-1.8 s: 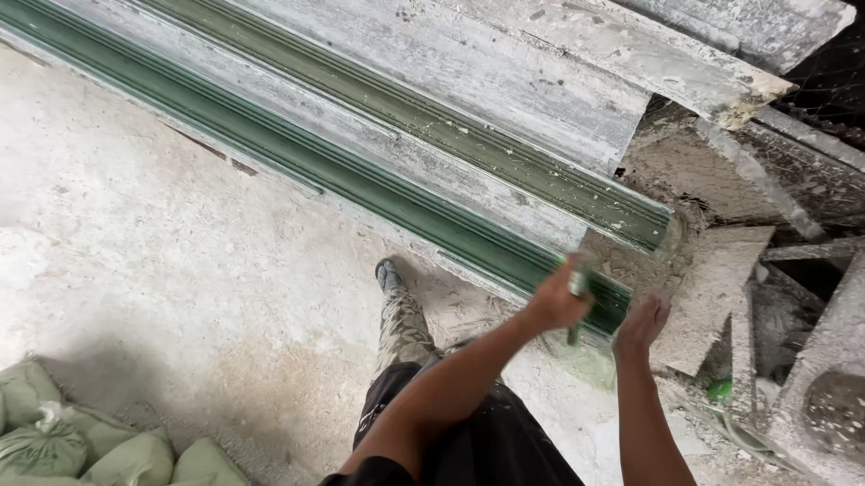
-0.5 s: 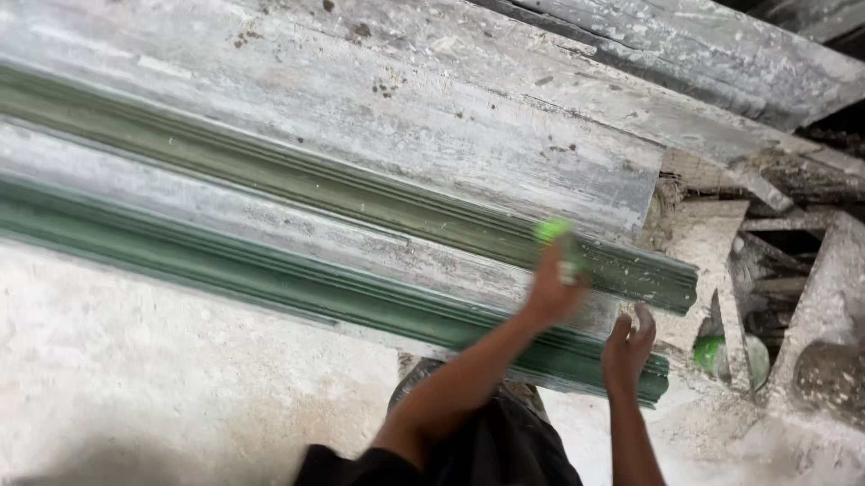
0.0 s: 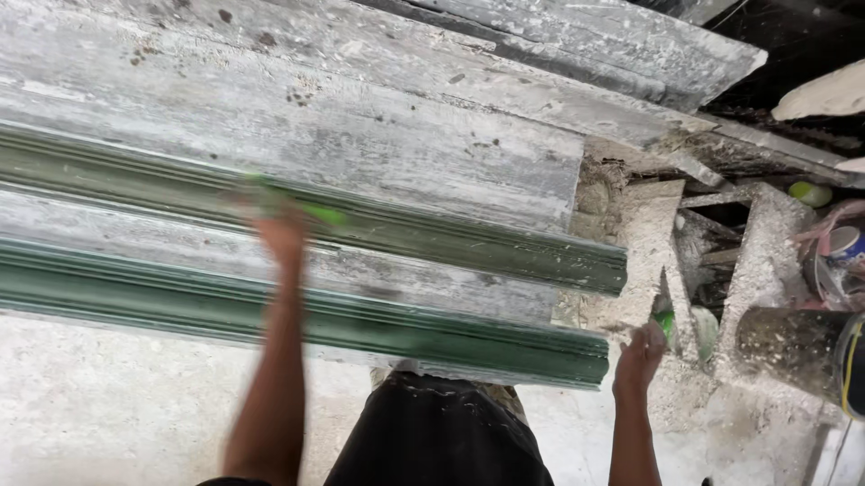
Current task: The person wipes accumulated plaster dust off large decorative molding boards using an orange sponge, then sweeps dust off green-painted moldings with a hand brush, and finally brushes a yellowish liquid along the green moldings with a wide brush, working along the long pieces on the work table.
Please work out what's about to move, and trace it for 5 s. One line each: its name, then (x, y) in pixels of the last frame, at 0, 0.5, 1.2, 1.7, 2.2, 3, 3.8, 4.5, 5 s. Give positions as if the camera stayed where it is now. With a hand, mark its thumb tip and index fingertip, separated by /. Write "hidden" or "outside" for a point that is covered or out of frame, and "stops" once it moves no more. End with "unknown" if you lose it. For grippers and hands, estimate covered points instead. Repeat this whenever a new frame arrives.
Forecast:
green hand brush with dustpan: (286, 205) (467, 201) (389, 266) (457, 298) (498, 351) (474, 430) (51, 481) outside outside
left hand: (315, 200)/(269, 173) (449, 229)/(449, 181) (446, 268)/(407, 237) (475, 320)/(450, 292) (493, 381)/(470, 344) (467, 444)/(463, 413) outside/(67, 483) outside outside
right hand: (641, 326)/(652, 316) (646, 280)/(645, 272) (626, 287)/(615, 282) (634, 305)/(610, 292) (617, 335)/(600, 327) (486, 353)/(471, 358) (99, 383)/(112, 392) outside outside

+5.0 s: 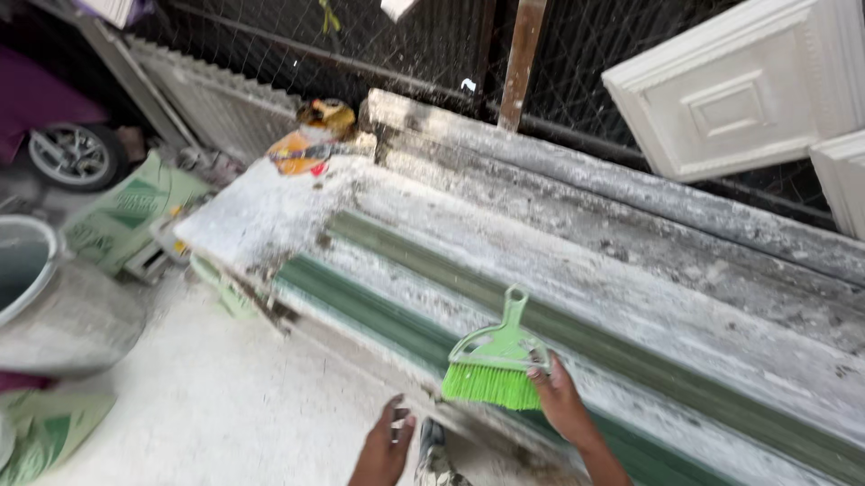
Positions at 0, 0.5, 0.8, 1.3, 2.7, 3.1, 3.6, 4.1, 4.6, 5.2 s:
green hand brush with dustpan: (496, 359) (475, 210) (532, 28) outside hidden hidden hidden hidden hidden hidden
wide wooden paintbrush with black and red handle tip: (324, 113) (324, 113) (324, 113) (324, 113) (324, 113) (338, 121) (341, 112) (309, 89) (319, 105) (301, 165)
left hand: (413, 416)/(401, 392) (441, 208)/(447, 197) (489, 46)/(500, 34) outside (297, 221)/(315, 208) (341, 125)/(346, 134) (353, 129)/(350, 129) (323, 107)/(328, 100) (328, 120)/(330, 118) (313, 179)/(324, 177)
right hand: (532, 370)/(533, 348) (502, 238)/(512, 217) (538, 265)/(539, 261) (522, 364)/(533, 363) (316, 202)/(304, 203) (305, 225)/(307, 233) (302, 288)/(300, 292) (302, 283)/(303, 286) (305, 279)/(308, 279) (290, 341)/(295, 340)

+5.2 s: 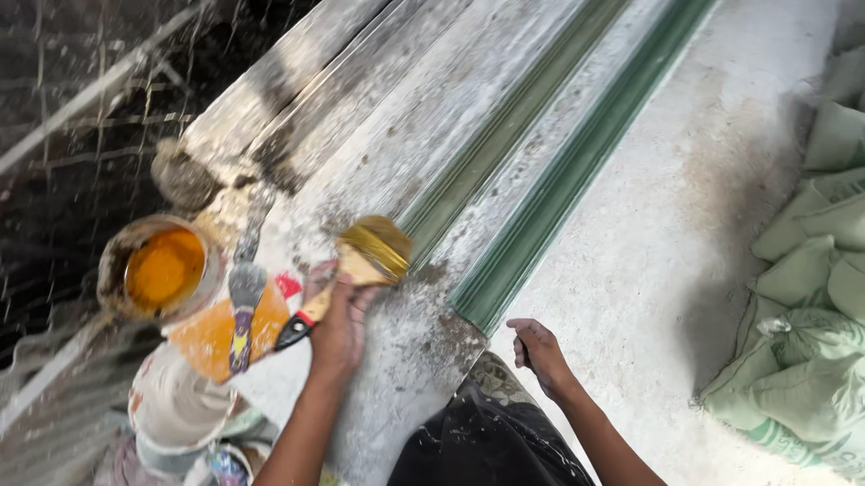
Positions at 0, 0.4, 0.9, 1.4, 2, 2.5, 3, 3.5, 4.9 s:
wide wooden paintbrush with black and red handle tip: (349, 274) (530, 245) (672, 91) outside outside outside outside outside outside
left hand: (340, 273)/(331, 260) (527, 272)/(536, 255) (665, 116)/(692, 91) outside outside outside outside outside outside
right hand: (519, 328)/(508, 328) (575, 320)/(558, 318) (679, 252)/(660, 249) (730, 180)/(713, 180) (783, 77)/(766, 80) outside outside outside outside

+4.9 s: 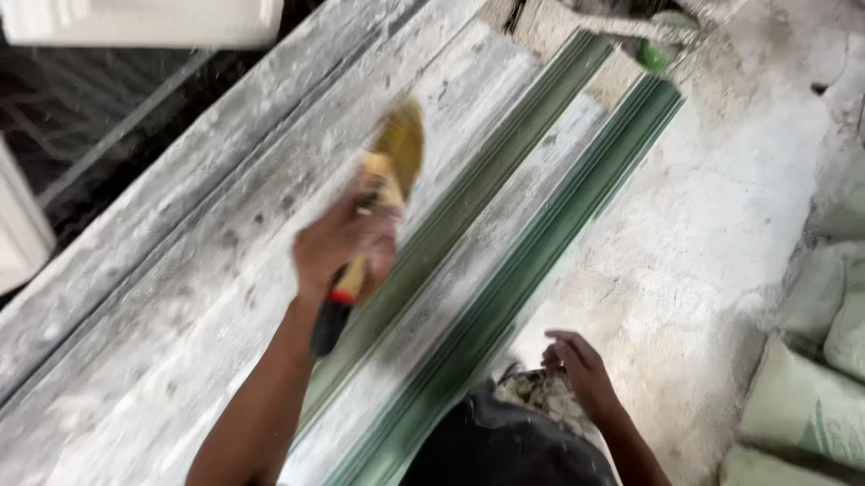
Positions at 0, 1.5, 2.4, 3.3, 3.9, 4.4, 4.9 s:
wide wooden paintbrush with black and red handle tip: (370, 209) outside outside outside outside outside outside
left hand: (395, 239)/(405, 226) outside outside outside outside outside outside
right hand: (559, 344)/(545, 337) outside outside outside outside outside outside

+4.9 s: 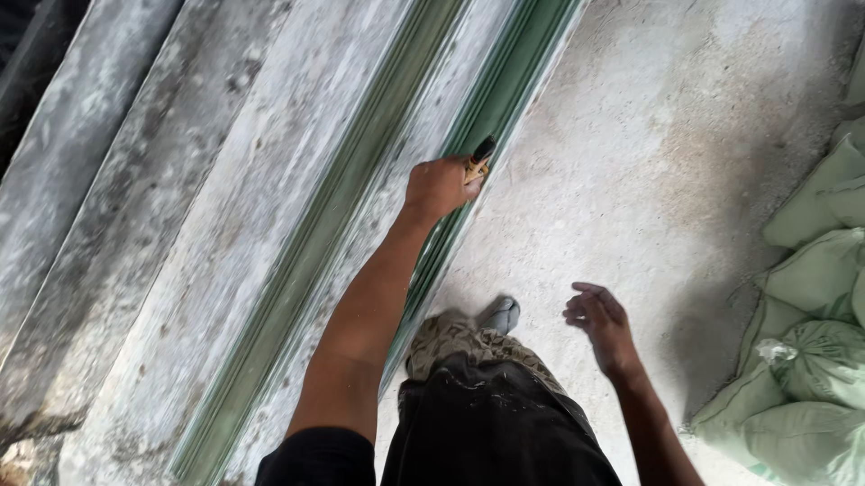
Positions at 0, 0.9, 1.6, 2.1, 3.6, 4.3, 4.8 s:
wide wooden paintbrush with black and red handle tip: (477, 163) outside outside outside (475, 87) (350, 373) outside
left hand: (478, 184)/(469, 167) outside outside outside (476, 96)/(460, 76) (338, 382)/(326, 354) outside/(254, 483)
right hand: (587, 294)/(572, 290) outside outside outside (497, 12)/(477, 5) (374, 278)/(361, 278) (422, 288)/(412, 277)

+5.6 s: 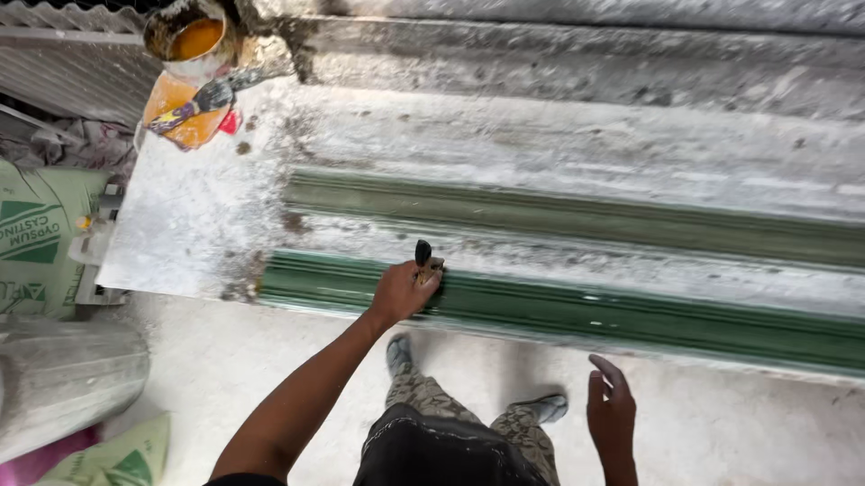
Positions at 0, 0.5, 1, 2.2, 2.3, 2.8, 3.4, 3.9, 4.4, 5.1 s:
wide wooden paintbrush with black and red handle tip: (426, 267) (626, 289) outside outside outside outside (822, 322) (591, 290) (330, 264) (419, 230)
left hand: (438, 276)/(435, 267) (641, 300)/(632, 286) outside outside outside outside (831, 326)/(814, 324) (596, 297)/(583, 293) (346, 269)/(328, 273) (425, 237)/(434, 209)
right hand: (595, 370)/(594, 355) (770, 371)/(758, 353) outside outside outside outside outside (677, 285)/(664, 273) (545, 265)/(539, 255) (558, 277)/(605, 280)

